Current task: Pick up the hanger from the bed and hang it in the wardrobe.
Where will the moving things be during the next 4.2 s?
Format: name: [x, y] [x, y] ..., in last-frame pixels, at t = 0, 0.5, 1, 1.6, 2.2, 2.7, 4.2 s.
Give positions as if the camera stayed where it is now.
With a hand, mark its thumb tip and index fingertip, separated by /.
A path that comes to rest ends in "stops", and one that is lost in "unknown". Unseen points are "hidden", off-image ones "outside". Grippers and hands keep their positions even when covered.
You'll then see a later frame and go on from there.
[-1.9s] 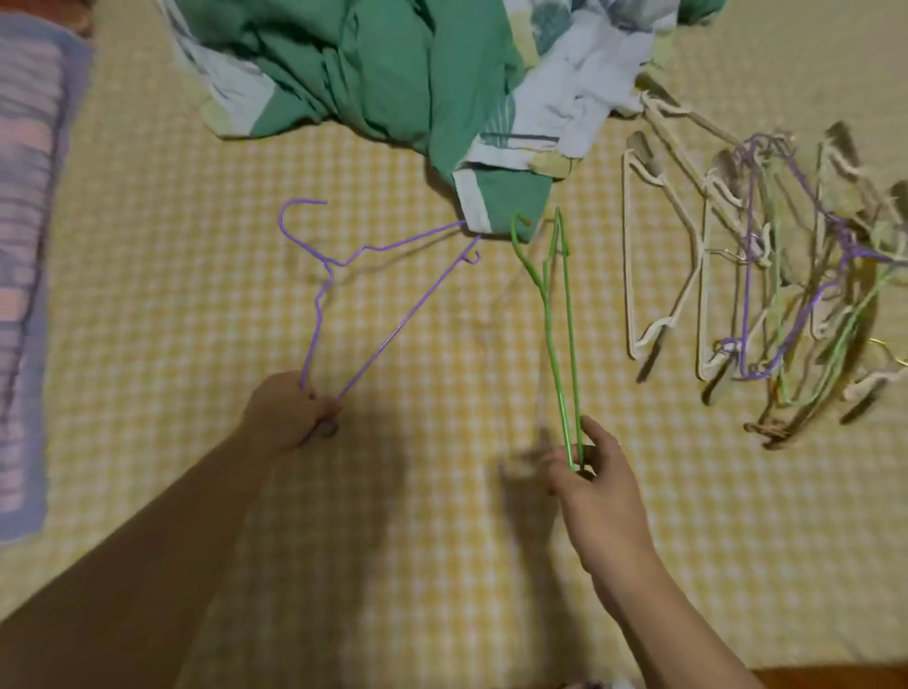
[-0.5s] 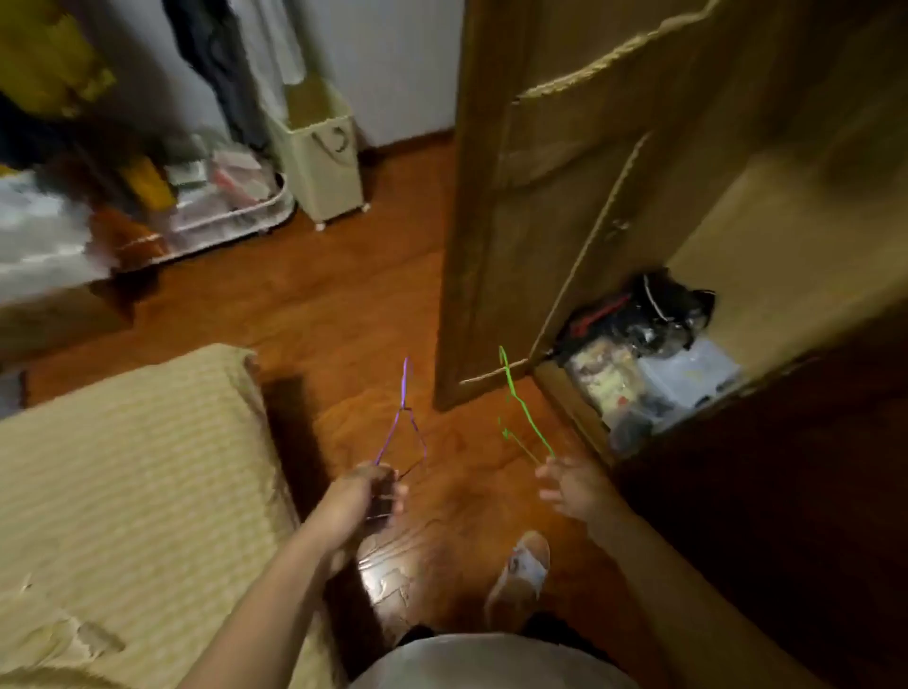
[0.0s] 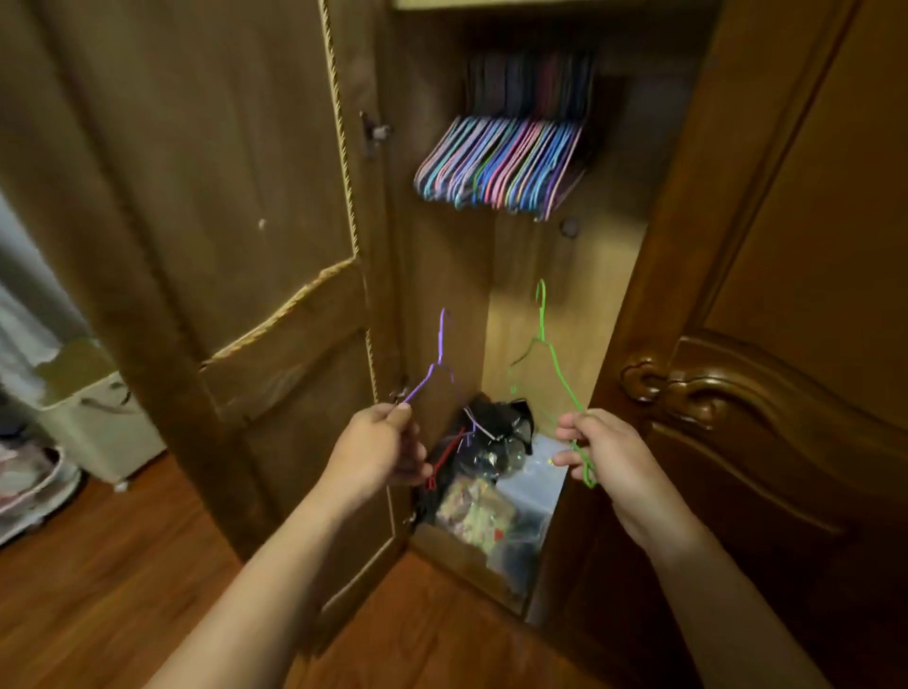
purple wire hanger: [430, 391] [540, 218] [561, 116] [571, 124] [553, 126] [553, 126] hidden
bright green wire hanger: [548, 376] [607, 214] [614, 176] [610, 165] [604, 145] [578, 138] hidden
left hand: [404, 403]/[416, 428] [509, 247]/[514, 275] [563, 145]/[571, 165] [578, 148]/[573, 152] [516, 165]/[525, 146] [480, 152]/[484, 145] outside
right hand: [576, 421]/[555, 424] [608, 264]/[593, 263] [608, 216]/[594, 214] [605, 202]/[592, 202] [596, 186]/[585, 191] [572, 154]/[568, 174] outside

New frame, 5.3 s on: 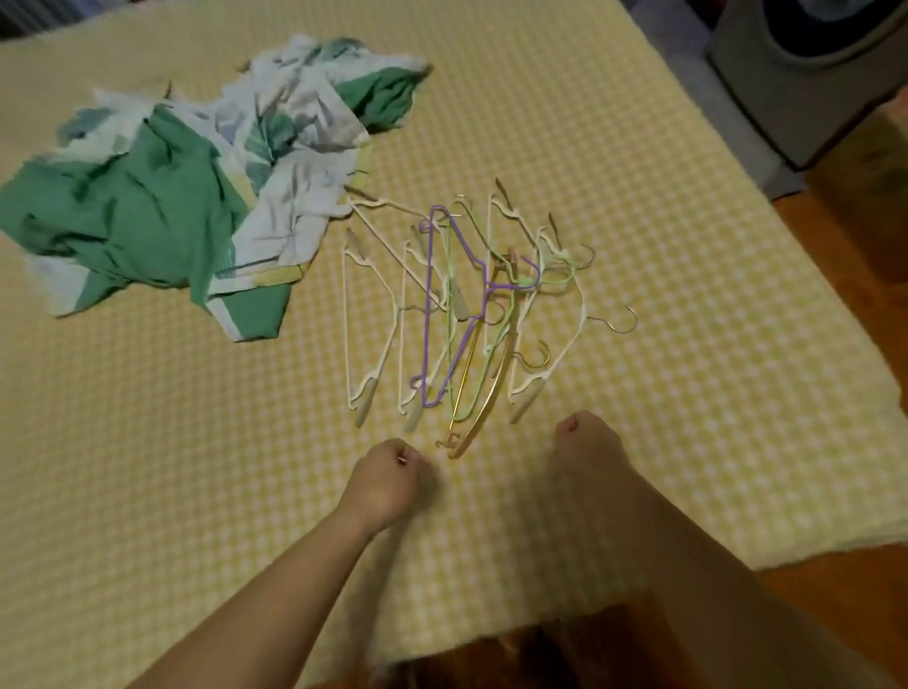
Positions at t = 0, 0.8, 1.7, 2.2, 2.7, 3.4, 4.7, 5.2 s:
purple wire hanger: [454, 301] [443, 277] [288, 367] [172, 473] outside outside [142, 431] [318, 371]
pale green hanger: [480, 320] [480, 296] [281, 329] [90, 484] outside outside [255, 439] [428, 516]
white plastic hanger with metal hook: [402, 239] [402, 239] [387, 348] [432, 414] [413, 404] [521, 290] [563, 315] [563, 315]
white plastic hanger with metal hook: [367, 327] [367, 327] [367, 327] [367, 327] [345, 347] [449, 307] [459, 327] [459, 327]
left hand: [413, 453]/[421, 468] [420, 345]/[422, 352] [256, 419]/[288, 419] [60, 595]/[133, 600] outside outside [153, 532]/[190, 536] [328, 503]/[361, 514]
right hand: [569, 425]/[562, 433] [567, 432]/[570, 426] [466, 415]/[472, 401] [419, 368]/[416, 382] [350, 461]/[363, 423] [488, 385]/[492, 371] [464, 394]/[462, 415] [396, 587]/[383, 562]

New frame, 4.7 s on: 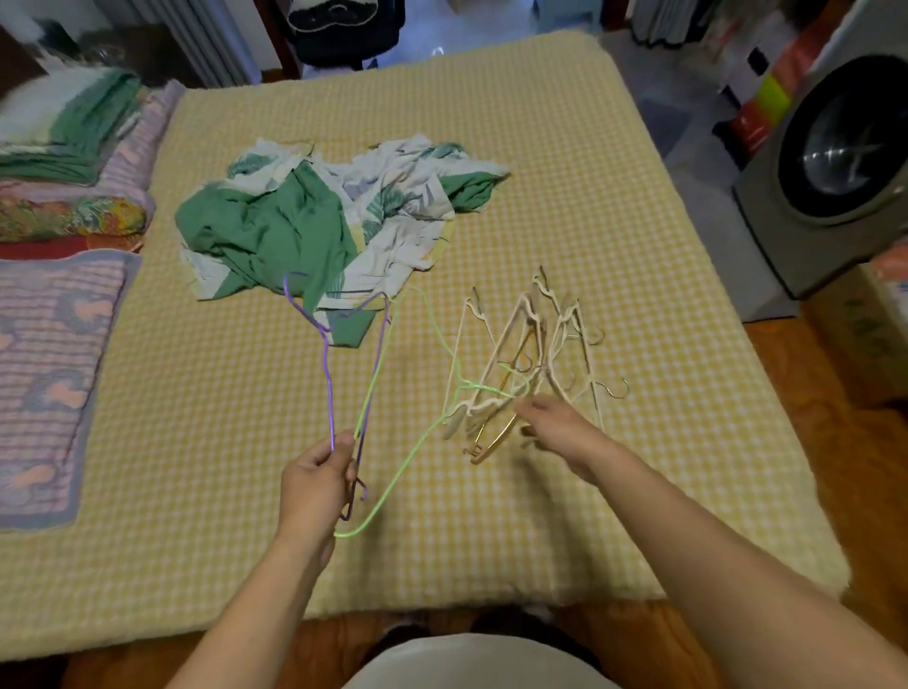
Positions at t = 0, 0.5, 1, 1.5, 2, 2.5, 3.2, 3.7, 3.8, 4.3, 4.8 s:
purple wire hanger: [352, 384] [441, 373] outside hidden hidden hidden hidden hidden hidden hidden hidden
pale green hanger: [414, 398] [501, 440] outside hidden hidden hidden hidden hidden hidden hidden hidden
left hand: [349, 434]/[362, 442] [434, 441]/[447, 452] outside unknown
right hand: [512, 402]/[506, 415] [471, 479]/[469, 464] outside unknown

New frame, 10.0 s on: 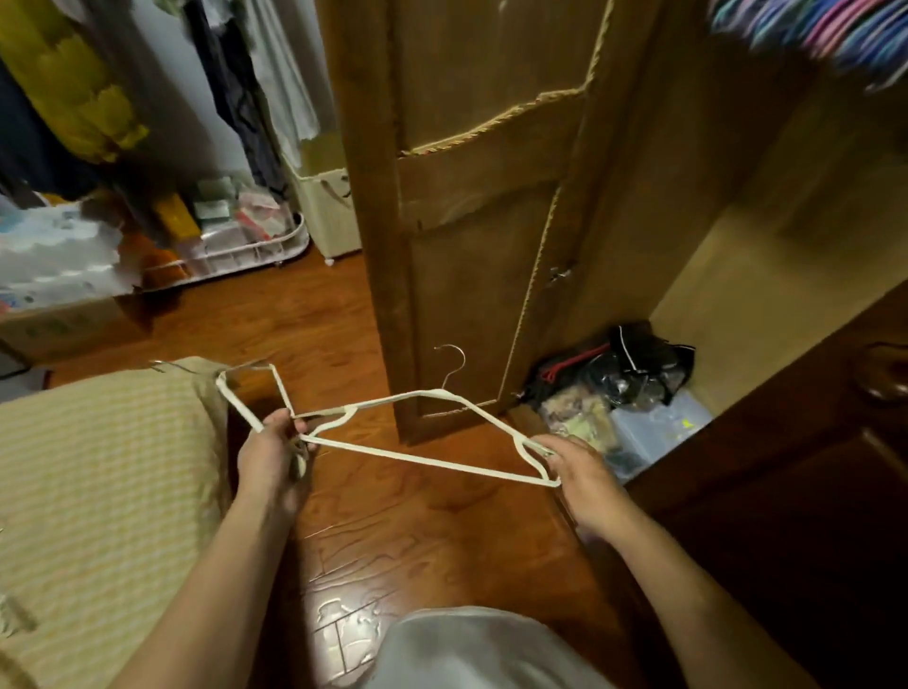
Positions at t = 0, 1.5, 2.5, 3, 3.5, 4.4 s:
white plastic hanger with metal hook: [440, 433] [523, 476] [673, 327] [650, 273] [770, 199] [880, 206]
white plastic hanger with metal hook: [263, 401] [358, 402] [552, 367] [525, 253] [588, 211] [678, 186]
left hand: [292, 416]/[291, 413] [365, 437]/[372, 423] [449, 420]/[473, 417] [435, 271]/[461, 286] [535, 226]/[557, 240] [611, 223]/[619, 234]
right hand: [550, 454]/[521, 444] [603, 497]/[598, 515] [671, 361]/[676, 349] [664, 305]/[664, 305] [747, 218]/[727, 241] [833, 246]/[829, 247]

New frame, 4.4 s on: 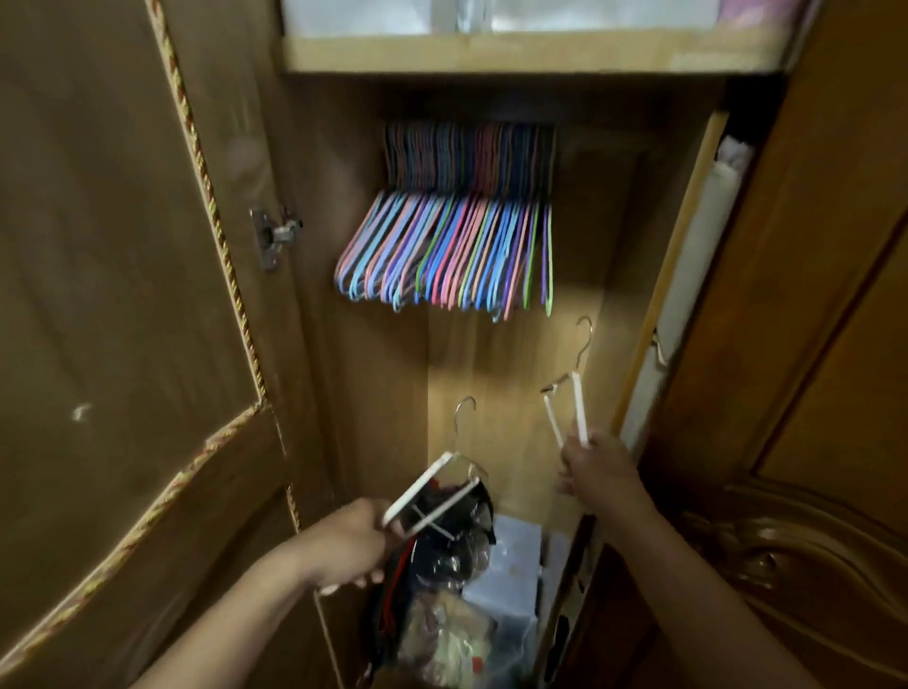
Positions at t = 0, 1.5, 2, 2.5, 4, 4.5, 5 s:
white plastic hanger with metal hook: [570, 412] [555, 240] [555, 240] [555, 240] [555, 240] hidden hidden
white plastic hanger with metal hook: [437, 494] [451, 438] [541, 431] [606, 323] [575, 225] hidden hidden
left hand: [384, 537]/[399, 543] [431, 466]/[440, 469] [569, 524]/[577, 487] [525, 315]/[528, 312] [398, 430]/[396, 417] unknown
right hand: [563, 448]/[561, 449] [562, 344]/[584, 332] [542, 459]/[526, 451] [611, 338]/[595, 350] [441, 376]/[422, 373] unknown

